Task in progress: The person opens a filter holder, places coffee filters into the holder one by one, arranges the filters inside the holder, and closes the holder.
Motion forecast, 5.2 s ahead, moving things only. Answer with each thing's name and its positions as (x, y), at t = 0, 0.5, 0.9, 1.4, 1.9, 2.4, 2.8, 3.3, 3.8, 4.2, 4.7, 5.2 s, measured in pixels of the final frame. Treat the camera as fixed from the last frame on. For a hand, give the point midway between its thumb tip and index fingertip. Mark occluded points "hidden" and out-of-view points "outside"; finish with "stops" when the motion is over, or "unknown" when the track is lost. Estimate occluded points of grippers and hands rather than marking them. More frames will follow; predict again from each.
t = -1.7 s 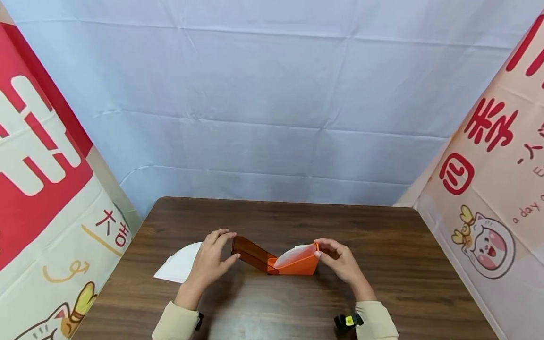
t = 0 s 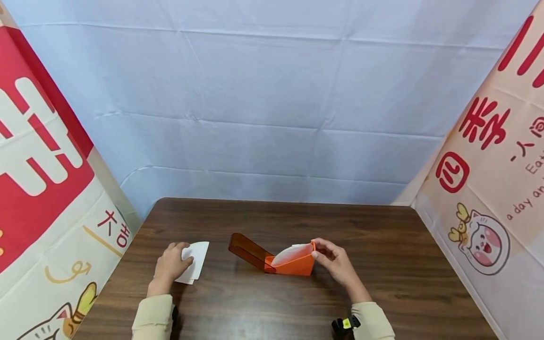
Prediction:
white paper coffee filter: (195, 261) (194, 262) (193, 264) (192, 263) (191, 260) (191, 256) (190, 246) (193, 245) (198, 240) (204, 234) (213, 227) (222, 220)
left hand: (197, 251) (194, 254) (190, 254) (189, 254) (186, 251) (188, 243) (189, 236) (193, 236) (200, 234) (204, 227) (213, 220) (223, 217)

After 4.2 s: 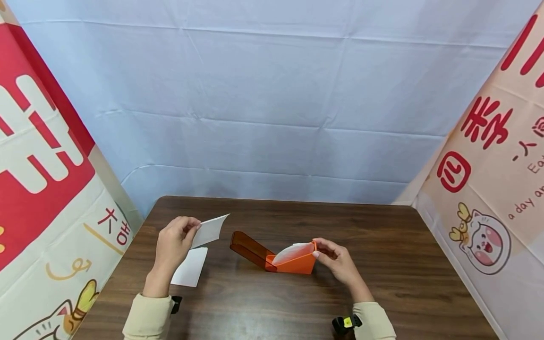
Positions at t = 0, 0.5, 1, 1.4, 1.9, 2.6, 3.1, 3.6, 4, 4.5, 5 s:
white paper coffee filter: (209, 231) (218, 226) (229, 219) (241, 217) (253, 219) (267, 228) (276, 235) (281, 239) (283, 241) (288, 246) (291, 247)
left hand: (206, 225) (214, 218) (225, 216) (235, 215) (247, 218) (260, 226) (268, 233) (272, 236) (276, 239) (282, 242) (285, 242)

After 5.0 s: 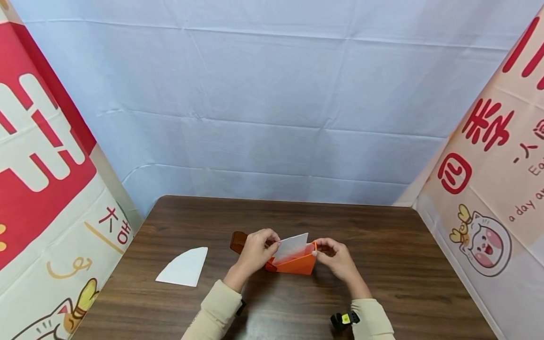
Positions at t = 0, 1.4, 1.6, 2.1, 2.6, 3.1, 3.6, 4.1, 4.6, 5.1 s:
left hand: (286, 243) (292, 246) (292, 247) (292, 249) (293, 249) (295, 250) (296, 253) (287, 254) (269, 250) (249, 245)

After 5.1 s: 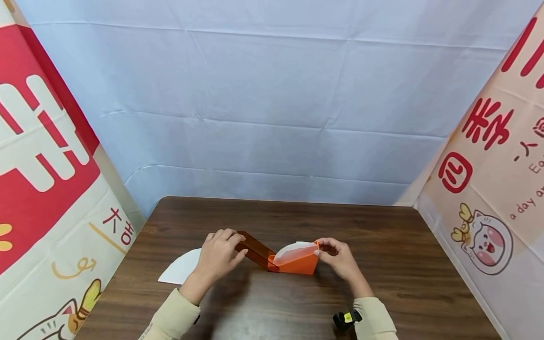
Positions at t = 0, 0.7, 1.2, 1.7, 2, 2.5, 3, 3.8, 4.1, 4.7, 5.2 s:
white paper coffee filter: (183, 267) (183, 267) (183, 267) (199, 274) (199, 273) (201, 273) (200, 270) (203, 272) (202, 271) (202, 271) (205, 254)
left hand: (252, 244) (229, 247) (219, 249) (215, 251) (210, 254) (205, 258) (202, 254) (200, 256) (200, 261) (198, 260) (196, 246)

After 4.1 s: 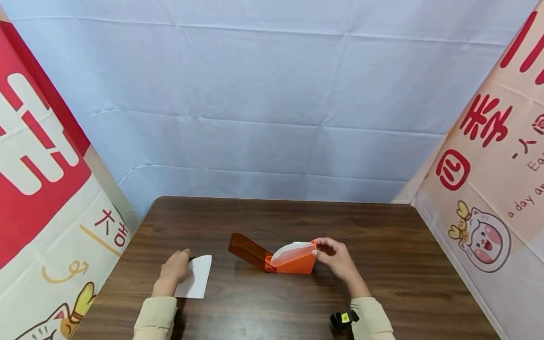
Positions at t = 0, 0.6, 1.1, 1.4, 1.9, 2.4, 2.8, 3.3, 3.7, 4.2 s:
white paper coffee filter: (195, 279) (194, 279) (196, 262) (197, 262) (196, 254) (202, 249) (202, 245) (212, 240) (216, 234) (238, 236)
left hand: (196, 263) (194, 261) (192, 247) (192, 248) (192, 244) (199, 243) (202, 237) (210, 229) (216, 223) (237, 225)

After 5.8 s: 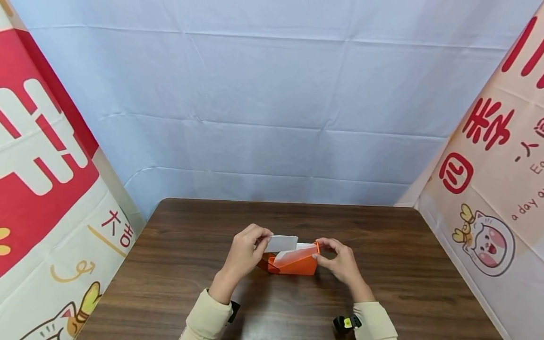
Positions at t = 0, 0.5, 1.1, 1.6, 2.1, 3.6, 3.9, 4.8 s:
white paper coffee filter: (281, 244) (286, 245) (288, 244) (291, 247) (295, 248) (298, 251) stops
left hand: (277, 237) (282, 240) (284, 239) (288, 243) (293, 244) (299, 254) stops

